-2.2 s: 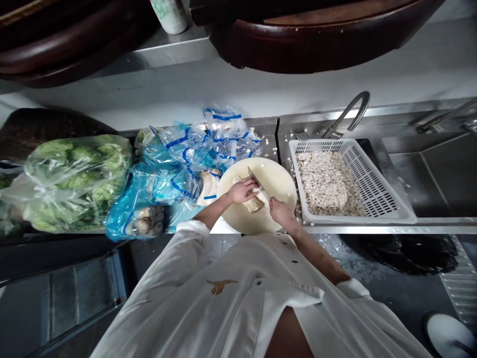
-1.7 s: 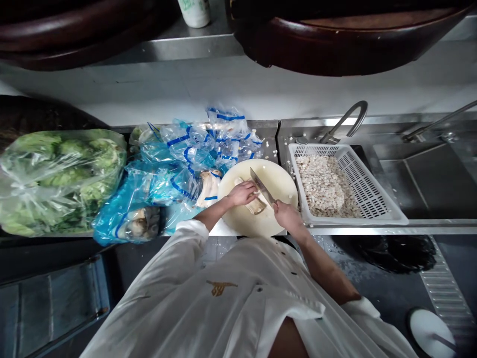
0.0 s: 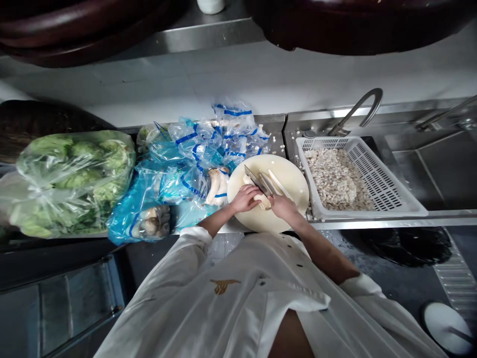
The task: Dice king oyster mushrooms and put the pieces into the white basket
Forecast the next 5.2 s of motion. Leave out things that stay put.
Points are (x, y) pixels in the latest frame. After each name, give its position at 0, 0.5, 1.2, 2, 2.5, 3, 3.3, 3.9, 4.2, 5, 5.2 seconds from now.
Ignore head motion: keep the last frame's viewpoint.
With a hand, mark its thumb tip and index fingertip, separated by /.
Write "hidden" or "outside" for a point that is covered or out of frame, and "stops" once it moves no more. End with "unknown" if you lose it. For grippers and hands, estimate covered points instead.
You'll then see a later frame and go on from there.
steel cleaver: (259, 184) (260, 185) (260, 189) (261, 192) (267, 184) (309, 184) (321, 191) (293, 200) (301, 194) (295, 184) (294, 181)
left hand: (261, 202)/(262, 195) (259, 201)/(261, 194) (256, 200)/(258, 196) (254, 198)/(257, 196) (251, 191)/(253, 188) (266, 173)/(268, 174) (286, 175)/(287, 173) (256, 184)/(240, 184) (273, 186)/(252, 177) (267, 198)/(262, 177) (271, 197)/(265, 175)
right hand: (271, 198)/(273, 202) (269, 200)/(272, 204) (273, 205)/(277, 209) (269, 205)/(272, 209) (276, 198)/(276, 210) (310, 201)/(311, 210) (324, 205)/(325, 213) (301, 210)/(300, 213) (306, 209)/(308, 214) (305, 204)/(304, 206) (307, 198)/(306, 199)

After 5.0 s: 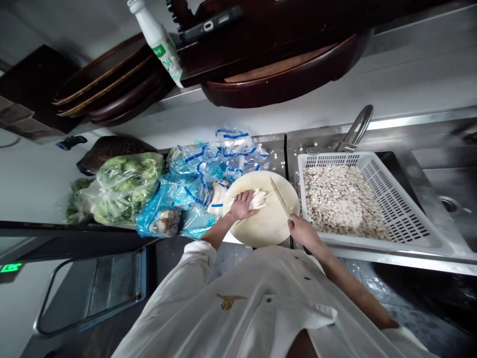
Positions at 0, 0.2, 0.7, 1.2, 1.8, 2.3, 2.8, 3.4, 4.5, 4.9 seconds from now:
steel cleaver: (282, 201) (281, 197) (279, 193) (275, 196) (260, 191) (259, 192) (253, 194) (251, 198) (244, 199) (242, 201)
left hand: (257, 213)/(254, 192) (261, 212)/(257, 191) (261, 211)/(254, 190) (261, 210)/(253, 190) (259, 212)/(251, 192) (257, 214)/(250, 193) (253, 215)/(246, 195) (250, 219)/(243, 197) (242, 216)/(242, 206) (242, 216)/(243, 208)
right hand: (289, 221)/(290, 224) (292, 216)/(292, 217) (289, 212)/(290, 213) (285, 211)/(288, 214) (273, 206)/(275, 210) (267, 205)/(271, 208) (263, 208)/(267, 210) (259, 211)/(264, 213) (252, 217)/(258, 220) (251, 219)/(256, 221)

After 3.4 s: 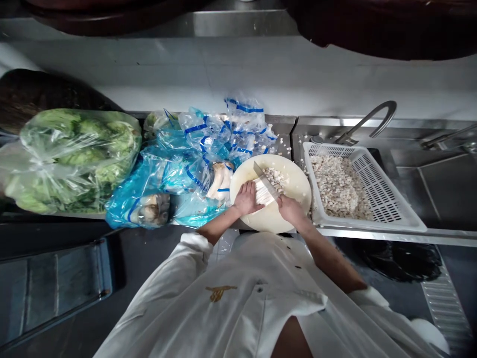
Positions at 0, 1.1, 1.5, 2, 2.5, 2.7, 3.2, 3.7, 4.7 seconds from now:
steel cleaver: (267, 183) (259, 184) (256, 187) (257, 190) (253, 194) (253, 193) (249, 197) (259, 190) (283, 222)
cut king oyster mushroom pieces: (265, 188) (264, 185) (263, 187) (262, 188) (262, 189) (263, 189) (261, 190) (266, 188) (275, 184)
left hand: (264, 205)/(255, 182) (256, 202)/(255, 192) (255, 202)/(255, 194) (253, 205)/(254, 197) (252, 208)/(253, 202) (252, 211)/(253, 204) (249, 212)/(251, 208) (251, 222)/(254, 207) (278, 197)/(277, 189)
right hand: (278, 198)/(279, 200) (271, 204)/(274, 207) (268, 205)/(271, 207) (265, 207)/(269, 210) (263, 211)/(265, 214) (261, 211)/(264, 214) (261, 214)/(262, 217) (271, 209)/(271, 214) (285, 224)/(289, 230)

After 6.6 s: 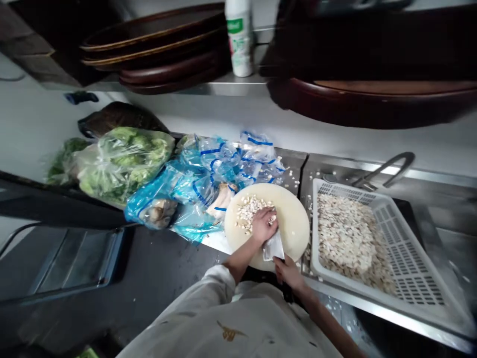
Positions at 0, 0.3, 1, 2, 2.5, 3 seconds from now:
steel cleaver: (274, 247) (331, 265) (320, 226) (277, 238) (312, 248) (364, 262)
cut king oyster mushroom pieces: (256, 214) (258, 219) (261, 212) (266, 221) (364, 235) hidden
left hand: (278, 220)/(279, 214) (338, 225)/(339, 217) (274, 245)/(265, 219) (280, 230)/(278, 217) (355, 235)/(352, 223) (301, 245)/(306, 241)
right hand: (272, 256)/(276, 263) (323, 275)/(324, 281) (325, 252)/(327, 264) (273, 253)/(277, 260) unknown

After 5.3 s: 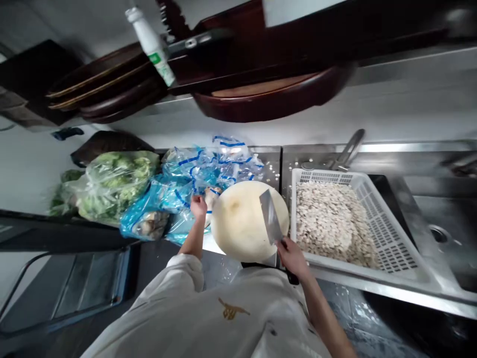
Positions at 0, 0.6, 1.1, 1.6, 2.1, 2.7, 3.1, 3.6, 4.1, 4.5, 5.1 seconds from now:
steel cleaver: (271, 219) (263, 214) (258, 210) (258, 219) (256, 224) (246, 215) (247, 210) (243, 211) (248, 211) (242, 213) (245, 217)
large king oyster mushroom: (211, 198) (211, 198) (202, 197) (230, 204) (245, 219) (254, 220) (252, 216) (256, 216) stops
clear mushroom bag with blue stripe: (206, 197) (203, 200) (200, 202) (197, 205) stops

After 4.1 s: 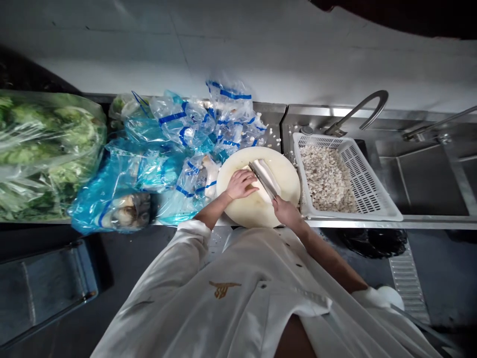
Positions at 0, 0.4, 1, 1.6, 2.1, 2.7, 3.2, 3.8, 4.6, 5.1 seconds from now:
steel cleaver: (264, 181) (263, 184) (261, 187) (261, 186) (259, 187) (261, 188) (258, 184) (292, 198) (290, 195) (272, 188)
large king oyster mushroom: (259, 182) (261, 183) (260, 182) (262, 183) (259, 182) (261, 183) (262, 179) (264, 185) (245, 195) (243, 195)
left hand: (257, 192)/(256, 182) (256, 189)/(256, 181) (255, 189)/(254, 181) (252, 185)/(254, 181) (249, 183)/(250, 178) (248, 181)/(250, 179) (249, 181)/(250, 179) (249, 180)/(266, 169) (235, 190)/(245, 186) (239, 190)/(249, 179)
right hand: (273, 202)/(275, 202) (276, 204)/(279, 206) (269, 203)/(271, 205) (271, 203)/(273, 206) (270, 203)/(271, 206) (272, 204)/(272, 207) (266, 203)/(267, 204) (293, 219)/(291, 221) (297, 213)/(294, 218) (286, 202)/(283, 203)

